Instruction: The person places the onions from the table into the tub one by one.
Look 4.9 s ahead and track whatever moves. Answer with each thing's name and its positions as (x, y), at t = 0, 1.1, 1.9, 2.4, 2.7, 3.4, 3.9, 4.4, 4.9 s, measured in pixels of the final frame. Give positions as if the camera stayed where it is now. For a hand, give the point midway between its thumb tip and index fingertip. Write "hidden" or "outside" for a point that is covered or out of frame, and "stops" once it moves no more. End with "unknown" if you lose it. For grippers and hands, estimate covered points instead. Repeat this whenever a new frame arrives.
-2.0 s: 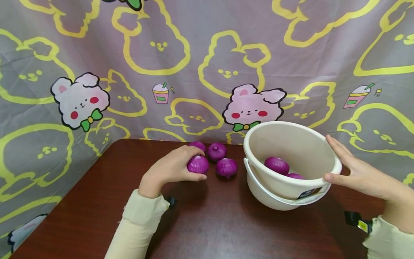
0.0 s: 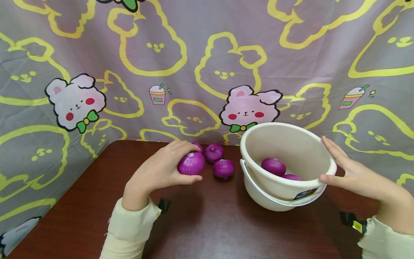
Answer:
purple onion: (191, 163) (202, 164) (213, 159) (224, 157) (232, 155) (246, 150) (255, 150) (264, 151) (270, 154)
left hand: (200, 167) (212, 165) (222, 162) (234, 160) (243, 157) (256, 154) (265, 152) (274, 153) (280, 157)

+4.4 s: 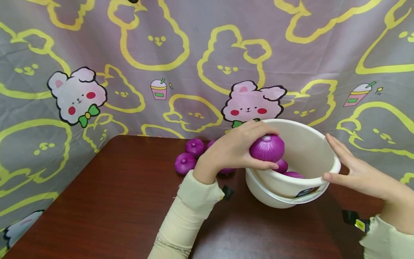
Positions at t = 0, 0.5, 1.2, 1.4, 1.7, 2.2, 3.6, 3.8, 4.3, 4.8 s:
purple onion: (267, 149) (273, 152) (277, 154) (278, 153) (277, 155) hidden hidden hidden hidden hidden
left hand: (277, 152) (284, 156) (287, 157) (287, 158) (287, 158) (285, 158) (264, 154) (260, 152) (250, 146) (239, 138)

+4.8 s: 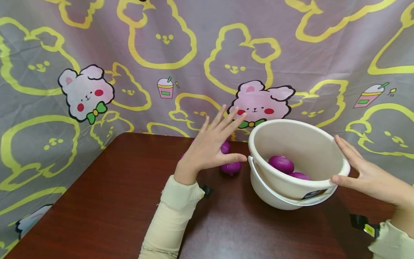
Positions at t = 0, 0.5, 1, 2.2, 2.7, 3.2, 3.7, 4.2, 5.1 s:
left hand: (246, 136) (242, 136) (242, 139) (246, 153) (245, 157) (245, 161) (244, 165) (240, 169) (238, 170)

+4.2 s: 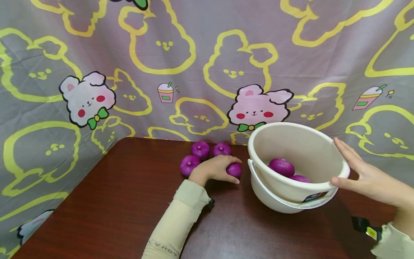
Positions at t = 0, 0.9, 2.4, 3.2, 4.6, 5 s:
purple onion: (233, 170) (232, 170) (232, 165) (227, 159) (218, 153) (217, 152)
left hand: (240, 172) (238, 173) (239, 169) (234, 163) (226, 156) (224, 154)

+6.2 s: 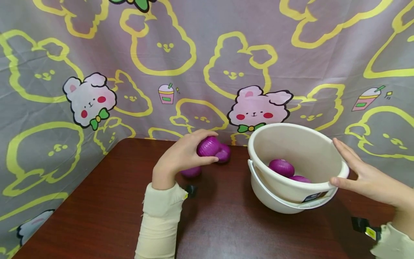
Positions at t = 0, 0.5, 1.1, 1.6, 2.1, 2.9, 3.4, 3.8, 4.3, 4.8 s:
purple onion: (208, 147) (207, 147) (212, 148) (216, 151) (225, 153) (238, 152) (251, 150) (262, 148) (274, 149) (281, 152)
left hand: (218, 148) (217, 148) (221, 149) (227, 152) (236, 156) (252, 154) (265, 152) (276, 151) (289, 152) (296, 155)

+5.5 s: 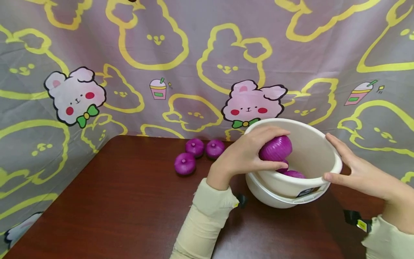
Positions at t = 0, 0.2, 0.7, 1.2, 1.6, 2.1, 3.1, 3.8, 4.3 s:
purple onion: (276, 149) (278, 151) hidden hidden hidden (267, 165) stops
left hand: (288, 152) (291, 155) (289, 154) (285, 147) (272, 138) (260, 142) (220, 142) (208, 148) (204, 147)

